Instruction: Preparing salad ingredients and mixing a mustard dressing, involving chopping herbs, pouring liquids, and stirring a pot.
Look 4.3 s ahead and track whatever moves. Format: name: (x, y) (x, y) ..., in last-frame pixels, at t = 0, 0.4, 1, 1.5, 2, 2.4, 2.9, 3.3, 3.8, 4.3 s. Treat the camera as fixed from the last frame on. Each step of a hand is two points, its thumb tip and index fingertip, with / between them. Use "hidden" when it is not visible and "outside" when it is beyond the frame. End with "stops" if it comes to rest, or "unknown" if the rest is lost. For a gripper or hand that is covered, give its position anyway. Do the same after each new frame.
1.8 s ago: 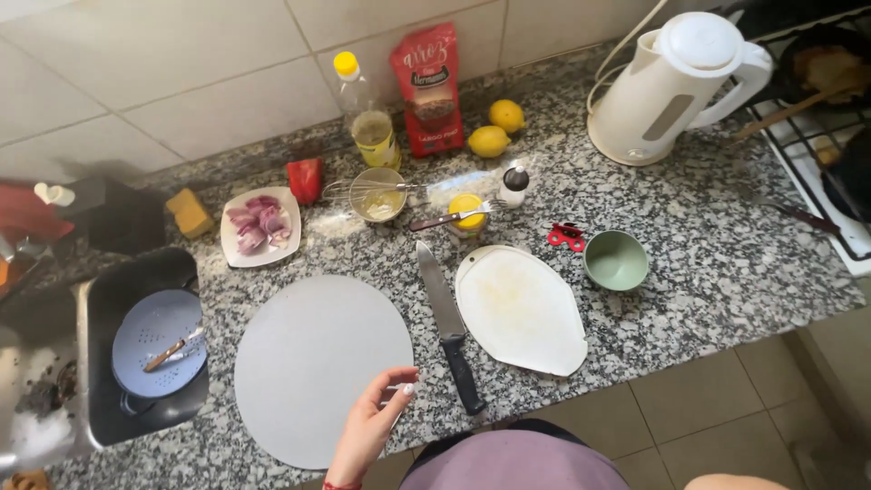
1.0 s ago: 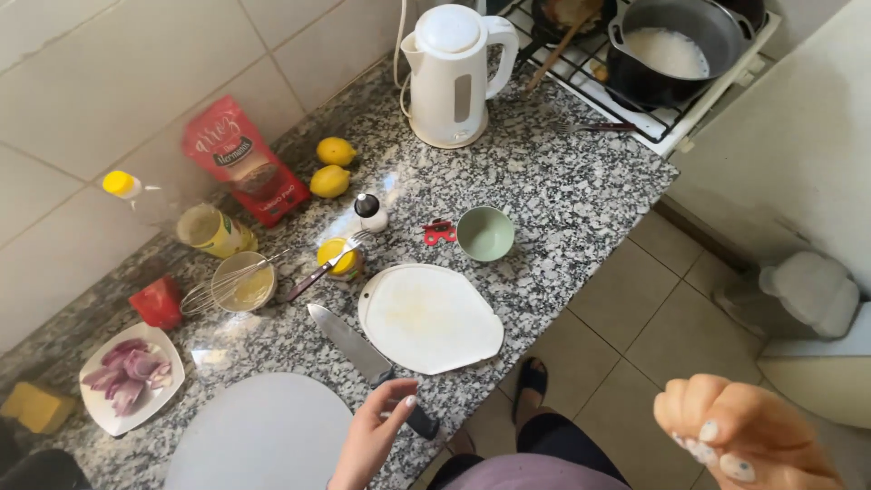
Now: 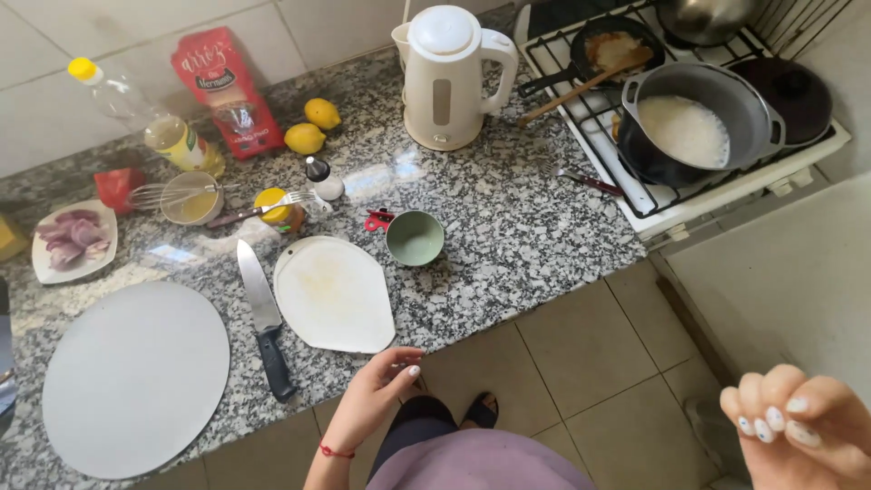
left hand: (415, 366)/(424, 354) (396, 382)/(405, 366) (343, 384)/(349, 380) (243, 386)/(254, 377) (234, 409)/(231, 403) (270, 426)/(265, 412) (290, 406)/(268, 400) (301, 414)/(269, 405) stops
right hand: (792, 430)/(797, 412) (759, 392)/(762, 376) (678, 318)/(673, 308) (475, 238)/(457, 223) (376, 197)/(363, 192) (396, 180)/(387, 165) (418, 266)/(392, 239) stops

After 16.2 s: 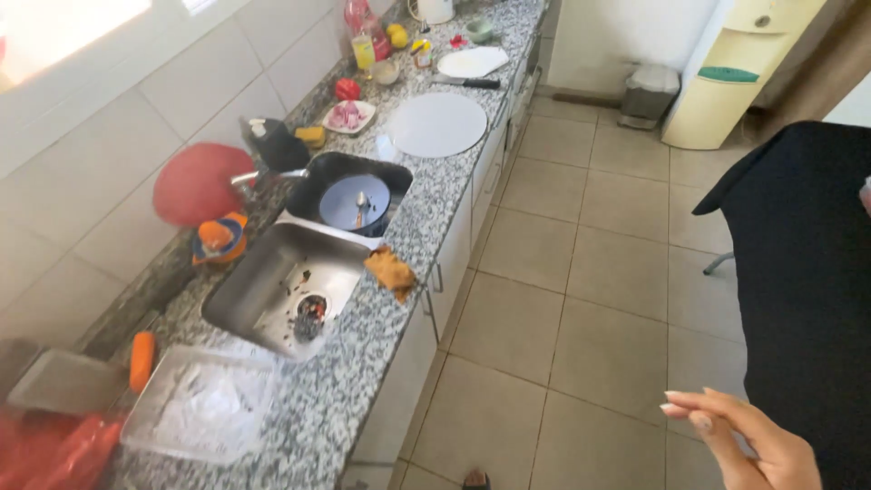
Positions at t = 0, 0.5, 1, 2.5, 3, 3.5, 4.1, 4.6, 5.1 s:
right hand: (692, 411)/(670, 397) (701, 252)/(692, 255) (635, 27)/(628, 30) outside outside outside outside outside outside

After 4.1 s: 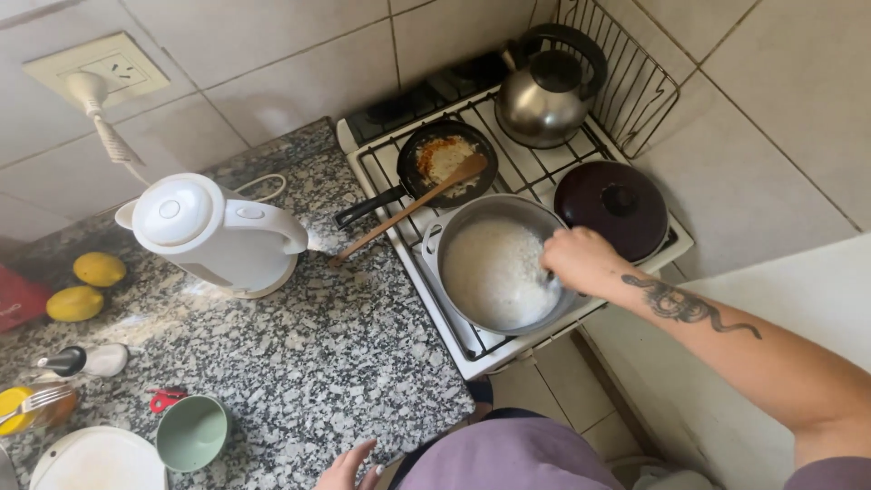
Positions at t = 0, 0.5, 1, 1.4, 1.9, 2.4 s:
metal spoon with dark red handle: (548, 274) (532, 227) (521, 238) (521, 265) (521, 290) (513, 269)
right hand: (571, 265)/(554, 272) (554, 238)/(547, 236) (546, 239)/(545, 238) (547, 265)/(541, 257) (545, 288)/(532, 285) (541, 267)/(530, 257)

